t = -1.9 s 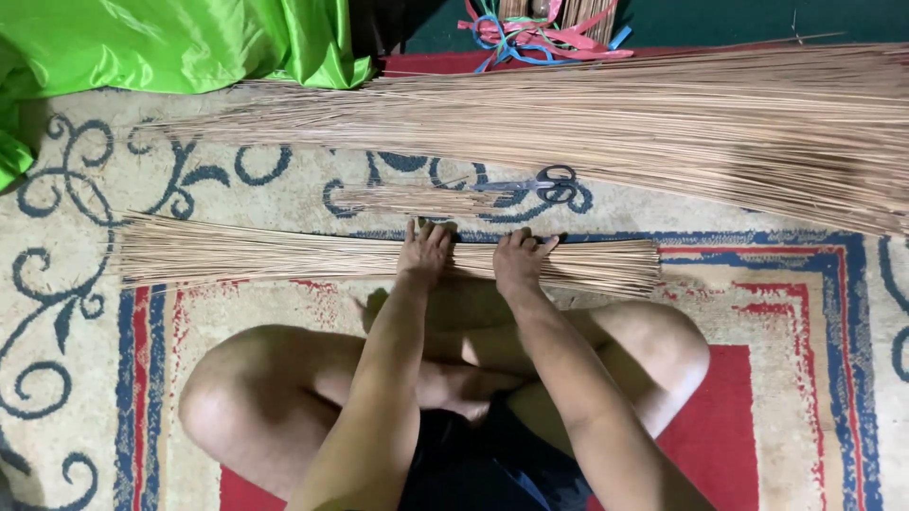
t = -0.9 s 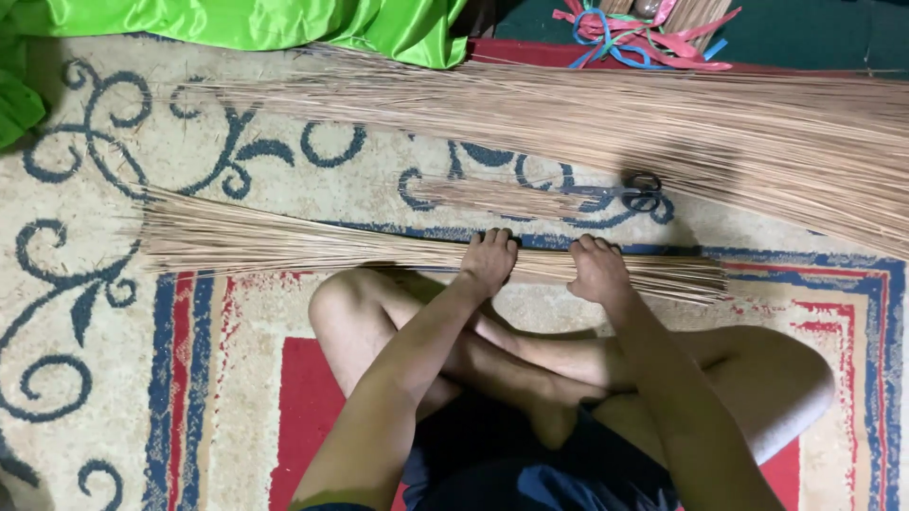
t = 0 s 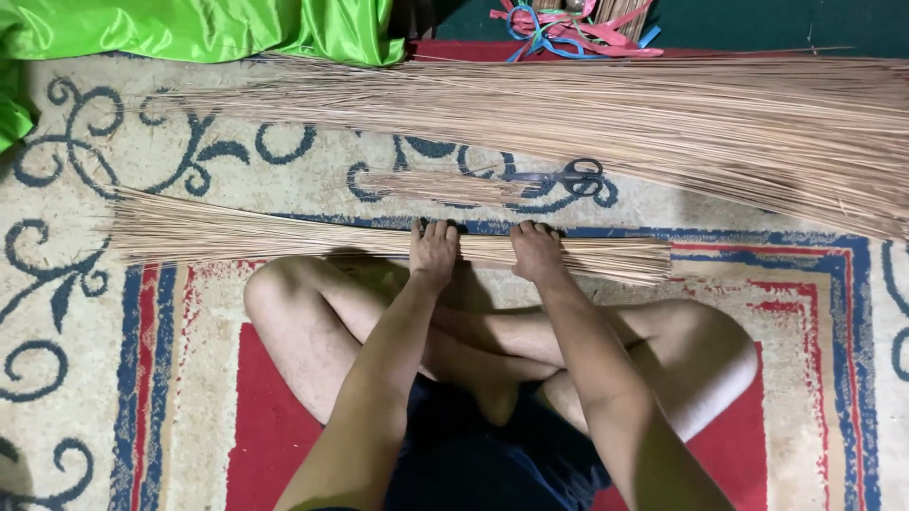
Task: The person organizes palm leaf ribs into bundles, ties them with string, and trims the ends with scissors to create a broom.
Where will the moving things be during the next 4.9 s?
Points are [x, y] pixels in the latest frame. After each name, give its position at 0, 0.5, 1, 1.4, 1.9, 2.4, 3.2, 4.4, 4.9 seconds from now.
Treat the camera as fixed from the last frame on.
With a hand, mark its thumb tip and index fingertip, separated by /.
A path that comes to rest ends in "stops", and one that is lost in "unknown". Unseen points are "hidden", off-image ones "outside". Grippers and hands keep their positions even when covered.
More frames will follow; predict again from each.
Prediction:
trimmed bundle of palm leaf ribs: [391, 243] [381, 243] [401, 241] [396, 241] [401, 248] [398, 251] [395, 252] [396, 248] [415, 237]
left hand: [442, 252]/[447, 238] [435, 257]/[440, 235] [449, 246]/[450, 234] [453, 251]/[458, 232] [456, 266]/[458, 238] [458, 264]/[462, 245] [456, 262]/[460, 245] [459, 262]/[465, 238] [487, 248]/[490, 230]
right hand: [517, 265]/[517, 238] [509, 268]/[507, 233] [520, 264]/[520, 227] [519, 263]/[529, 241] [528, 268]/[531, 248] [532, 273]/[532, 252] [533, 266]/[530, 250] [534, 269]/[532, 247] [555, 257]/[551, 234]

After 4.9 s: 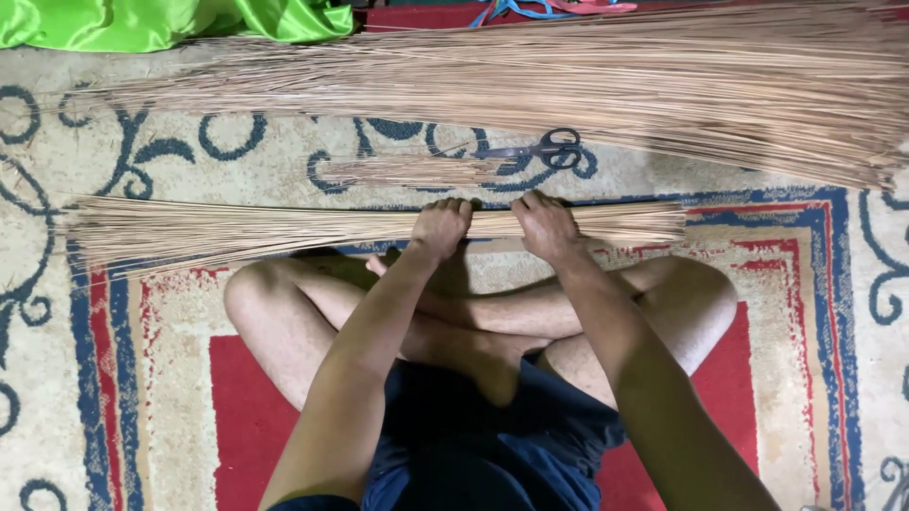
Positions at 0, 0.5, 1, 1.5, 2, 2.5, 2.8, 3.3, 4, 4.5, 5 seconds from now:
trimmed bundle of palm leaf ribs: [381, 226] [385, 222] [387, 223] [381, 222] [370, 213] [384, 222] [385, 223] [387, 233] [380, 246] stops
black-handled scissors: [540, 149] [540, 149] [540, 149] [528, 149] [531, 158] [557, 172] stops
left hand: [457, 230]/[459, 211] [463, 219]/[462, 208] [432, 248]/[437, 198] [426, 255]/[431, 197] [418, 185]/[409, 154] [419, 196]/[406, 167] [426, 209]/[412, 185] [385, 237]/[412, 195] [409, 235]/[413, 228] [454, 245]/[456, 240] [404, 227]/[398, 222]
right hand: [527, 233]/[521, 210] [531, 227]/[523, 206] [527, 246]/[520, 194] [522, 171]/[519, 150] [538, 171]/[537, 153] [501, 139]/[502, 135] [509, 131]/[512, 128] [507, 157]/[508, 158] [502, 228]/[501, 224] [477, 236]/[478, 231] [525, 224]/[524, 220]

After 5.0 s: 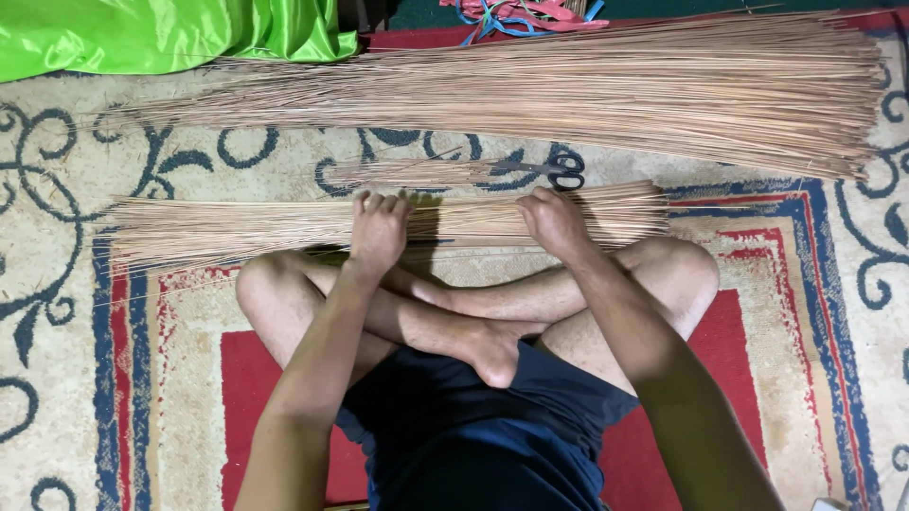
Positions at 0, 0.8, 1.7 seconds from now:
left hand: [409, 210]/[404, 207] [419, 208]/[419, 207] [409, 206]/[421, 195]
right hand: [522, 211]/[520, 208] [531, 206]/[526, 202] [629, 191]/[626, 189]

